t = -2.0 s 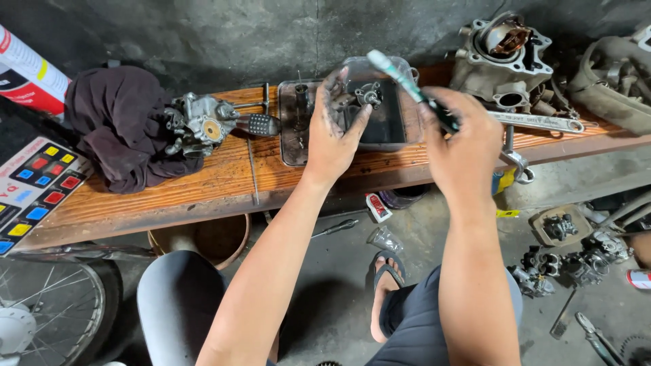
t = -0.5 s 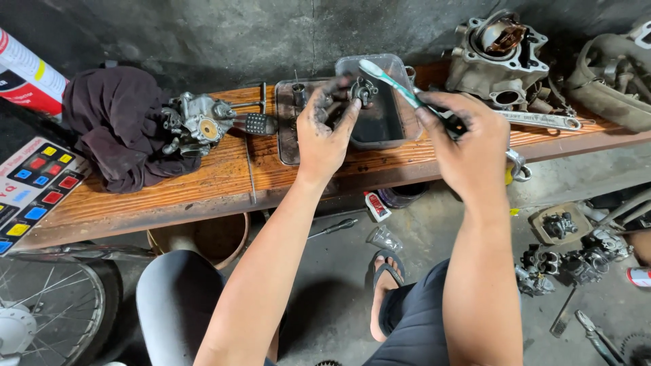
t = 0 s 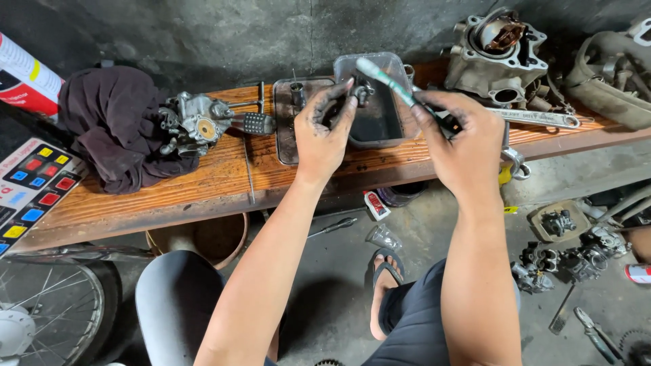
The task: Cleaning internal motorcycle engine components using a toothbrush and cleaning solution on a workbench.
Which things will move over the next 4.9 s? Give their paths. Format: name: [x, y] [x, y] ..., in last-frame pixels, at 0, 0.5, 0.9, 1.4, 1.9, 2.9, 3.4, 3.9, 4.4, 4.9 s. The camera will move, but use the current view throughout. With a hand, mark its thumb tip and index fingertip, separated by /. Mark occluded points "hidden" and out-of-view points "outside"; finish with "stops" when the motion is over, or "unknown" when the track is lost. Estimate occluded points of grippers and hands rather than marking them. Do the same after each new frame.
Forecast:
green and white toothbrush: [407, 97] [387, 115] [420, 95] [402, 97] [408, 99] [417, 94] [416, 81] [405, 88] [385, 87] [387, 89]
small dark metal carburetor part: [360, 93] [350, 88] [356, 87] [368, 94] [368, 92] [357, 74] [372, 74] [352, 68] [348, 81] [353, 79]
left hand: [354, 99]/[351, 81] [344, 94]/[343, 72] [347, 91]/[339, 61] [359, 91]/[340, 52] [360, 88]/[344, 57] [358, 85]/[347, 52] [372, 85]/[351, 44] [354, 71]/[347, 50] [351, 85]/[332, 56] [355, 83]/[343, 63]
right hand: [416, 106]/[414, 101] [400, 123]/[397, 115] [436, 110]/[432, 98] [413, 108]/[411, 93] [417, 116]/[416, 97] [431, 110]/[426, 99] [425, 95]/[425, 85] [417, 105]/[421, 96] [395, 100]/[395, 94] [393, 97]/[393, 93]

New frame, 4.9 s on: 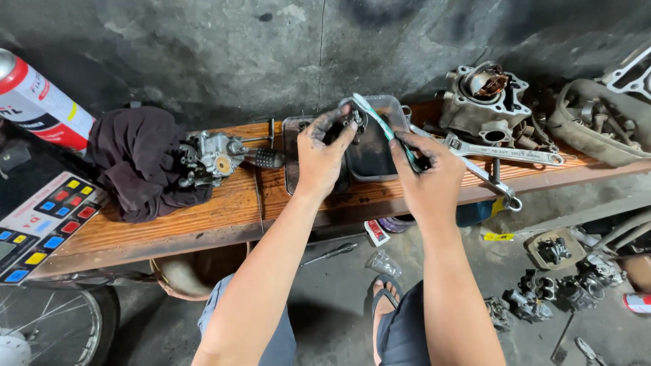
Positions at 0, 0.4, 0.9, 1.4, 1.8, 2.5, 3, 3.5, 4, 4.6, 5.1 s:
green and white toothbrush: [389, 132] [378, 152] [393, 136] [399, 128] [392, 131] [400, 129] [401, 129] [393, 130] [389, 135] [381, 138] [380, 144]
small dark metal carburetor part: [357, 120] [351, 115] [353, 116] [357, 115] [357, 121] [369, 124] [372, 124] [316, 130] [326, 152] [315, 152] [313, 157]
left hand: [359, 124]/[349, 106] [355, 120]/[345, 99] [350, 115]/[340, 93] [356, 120]/[340, 95] [364, 123]/[347, 101] [375, 132]/[372, 105] [370, 137]/[384, 108] [332, 139]/[331, 124] [331, 166]/[332, 158] [317, 164]/[312, 153] [320, 159]/[320, 142]
right hand: [394, 140]/[394, 135] [386, 163]/[392, 157] [405, 146]/[403, 135] [408, 140]/[410, 132] [395, 141]/[398, 140] [406, 140]/[407, 135] [407, 142]/[411, 133] [401, 142]/[401, 134] [400, 145]/[400, 138] [393, 145]/[396, 139] [395, 151]/[389, 145]

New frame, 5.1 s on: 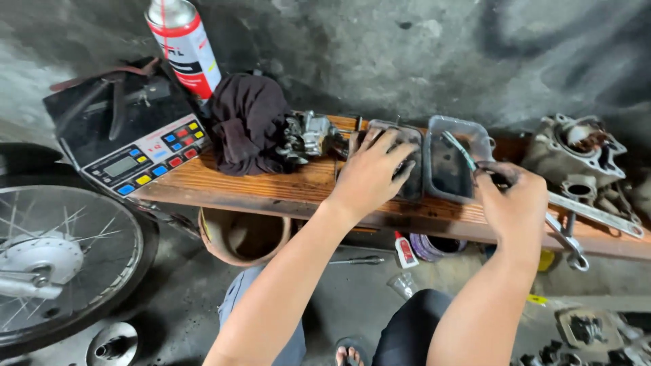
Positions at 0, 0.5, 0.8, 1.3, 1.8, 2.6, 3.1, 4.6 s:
green and white toothbrush: [472, 165] [470, 171] [464, 168] [469, 180] stops
silver carburetor body with brass disc: [308, 137] [308, 137] [322, 135] [319, 135] [305, 126] [307, 139] [313, 144] [314, 132]
screwdriver with stars-and-stripes handle: [339, 145] [339, 145] [339, 145] [339, 145] [342, 146] [395, 106] [394, 132] [411, 140]
left hand: [411, 164]/[414, 149] [380, 147]/[371, 113] [339, 163]/[329, 102] [324, 156]/[324, 114] [317, 142]/[301, 99] [318, 162]/[310, 108] [322, 167]/[316, 114] [325, 136]/[301, 115]
right hand: [483, 176]/[476, 169] [477, 182]/[477, 176] [470, 176]/[473, 172] [404, 154]/[408, 143] [354, 162]/[361, 144] [438, 92]/[440, 85] [444, 134]/[447, 126] [466, 156]/[453, 142]

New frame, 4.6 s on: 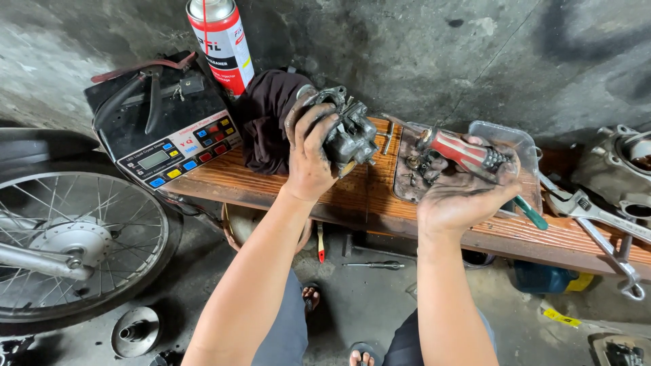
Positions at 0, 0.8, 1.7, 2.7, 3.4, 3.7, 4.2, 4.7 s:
silver carburetor body with brass disc: [346, 134] [347, 133] [341, 119] [350, 124] [351, 126] [355, 128] [355, 127] [364, 132]
screwdriver with stars-and-stripes handle: [453, 148] [455, 146] [448, 145] [425, 152] [429, 147] [430, 146] [426, 141] [431, 145]
left hand: [360, 140]/[336, 117] [369, 147]/[330, 119] [361, 130]/[336, 93] [360, 144]/[340, 94] [357, 152]/[349, 108] [356, 148]/[356, 110] [365, 153]/[359, 109] [372, 160]/[369, 113]
right hand: [515, 169]/[499, 152] [517, 167]/[503, 149] [515, 163]/[505, 148] [460, 148]/[462, 142] [482, 146]/[483, 143] [479, 139]/[482, 137] [464, 130]/[467, 122] [448, 131]/[464, 139]

